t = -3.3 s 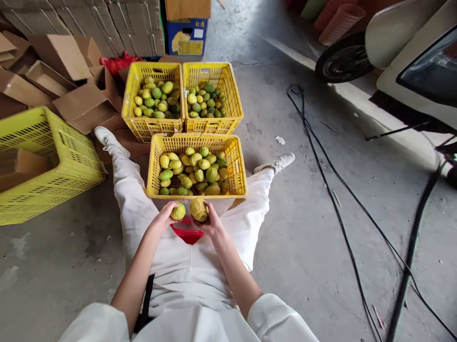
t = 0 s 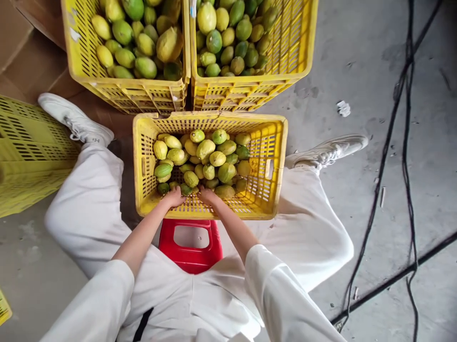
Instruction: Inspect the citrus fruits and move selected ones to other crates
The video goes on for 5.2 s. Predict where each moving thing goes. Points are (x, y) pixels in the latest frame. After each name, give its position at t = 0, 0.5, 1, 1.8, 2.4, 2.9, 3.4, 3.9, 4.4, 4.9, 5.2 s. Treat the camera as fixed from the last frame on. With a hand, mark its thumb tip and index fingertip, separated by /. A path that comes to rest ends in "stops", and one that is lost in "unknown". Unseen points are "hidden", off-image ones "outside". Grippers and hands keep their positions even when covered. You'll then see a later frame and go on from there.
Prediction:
large bumpy yellow-green lemon: hidden (191, 179) (179, 176) (171, 232) (170, 247) (172, 274) (187, 281) (171, 282) (174, 264) (176, 254) (173, 258)
small yellow lemon: hidden hidden (195, 189) (229, 234) (240, 277) (256, 301) (264, 317) (273, 319) (239, 272) (231, 281) (246, 291)
left hand: (187, 197)/(184, 191) (199, 186)/(191, 172) (179, 175)/(180, 169) (158, 216)/(176, 217) (155, 247)/(173, 220) (148, 273)/(179, 253) (163, 276)/(184, 264) (145, 285)/(163, 259) (152, 272)/(158, 241) (153, 253)/(167, 237) (153, 252)/(166, 239)
right hand: (195, 194)/(196, 191) (189, 188)/(190, 186) (191, 185)/(193, 183) (243, 233)/(235, 219) (259, 276)/(252, 271) (276, 304)/(275, 299) (291, 328)/(277, 301) (285, 324)/(279, 304) (260, 282)/(259, 262) (255, 287)/(252, 277) (255, 306)/(268, 271)

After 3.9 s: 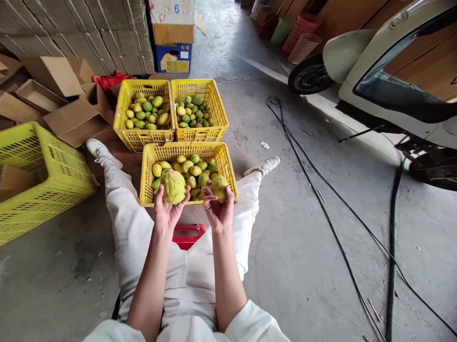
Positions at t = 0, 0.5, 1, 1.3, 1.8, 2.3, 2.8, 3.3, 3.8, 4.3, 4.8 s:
large bumpy yellow-green lemon: (174, 187) (175, 185) (175, 188) (173, 190) (169, 189) (175, 192) (174, 195) (175, 198) (173, 192) stops
small yellow lemon: (220, 188) (207, 185) (203, 188) (210, 188) (208, 189) (207, 188) (209, 195) (210, 193) (213, 190) (216, 191) (204, 194)
right hand: (222, 184)/(220, 179) (215, 183)/(214, 176) (213, 184)/(212, 182) (213, 187)/(217, 176) (217, 184)/(216, 177) (217, 186)/(212, 177) (210, 190)/(211, 181) (218, 187)/(219, 181) (220, 187)/(218, 176) (228, 186)/(220, 179) (206, 191)/(211, 182)

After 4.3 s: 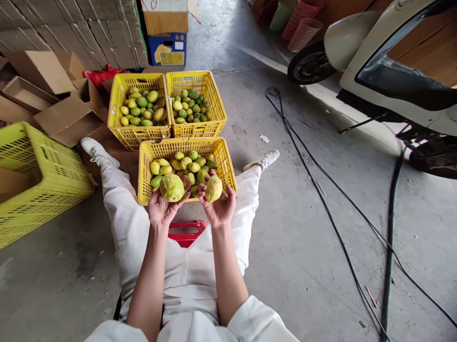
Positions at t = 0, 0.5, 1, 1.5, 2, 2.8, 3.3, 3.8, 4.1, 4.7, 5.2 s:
large bumpy yellow-green lemon: (172, 187) (172, 189) (168, 193) (165, 195) (164, 195) (163, 194) (175, 188) (165, 190) (163, 190) (167, 191) (171, 188)
small yellow lemon: (214, 188) (201, 193) (204, 194) (205, 189) (202, 186) (202, 187) (208, 185) (196, 193) (196, 192) (204, 184) (205, 185)
left hand: (160, 186)/(170, 173) (155, 184)/(171, 174) (153, 183)/(171, 175) (151, 183)/(169, 177) (150, 185)/(171, 176) (147, 184)/(166, 176) (162, 183)/(173, 172) (152, 185)/(167, 175) (149, 184)/(164, 174) (155, 184)/(169, 177) (154, 184)/(167, 173)
right hand: (226, 183)/(217, 176) (204, 189)/(208, 180) (205, 189)/(209, 182) (209, 188)/(210, 174) (217, 187)/(210, 173) (212, 185)/(204, 175) (218, 181)/(210, 175) (199, 187)/(199, 179) (205, 186)/(196, 177) (213, 185)/(209, 173) (218, 183)/(210, 171)

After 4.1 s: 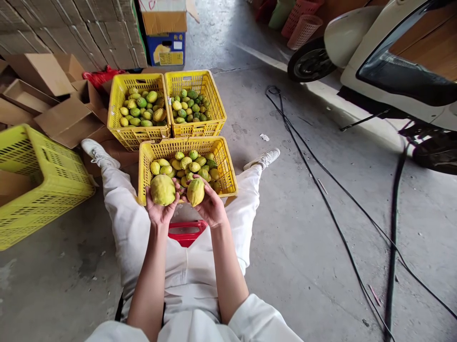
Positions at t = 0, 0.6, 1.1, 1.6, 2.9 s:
large bumpy yellow-green lemon: (163, 190) (167, 191) (171, 188) (165, 197) (144, 126)
small yellow lemon: (196, 192) (203, 184) (205, 184) (198, 197) hidden
left hand: (149, 185)/(163, 175) (155, 185)/(169, 177) (155, 185)/(167, 173) (156, 191)/(164, 188) (103, 119)/(126, 111)
right hand: (205, 186)/(196, 177) (212, 185)/(209, 173) (217, 182)/(210, 171) (198, 192)/(198, 192) (195, 196)/(196, 202)

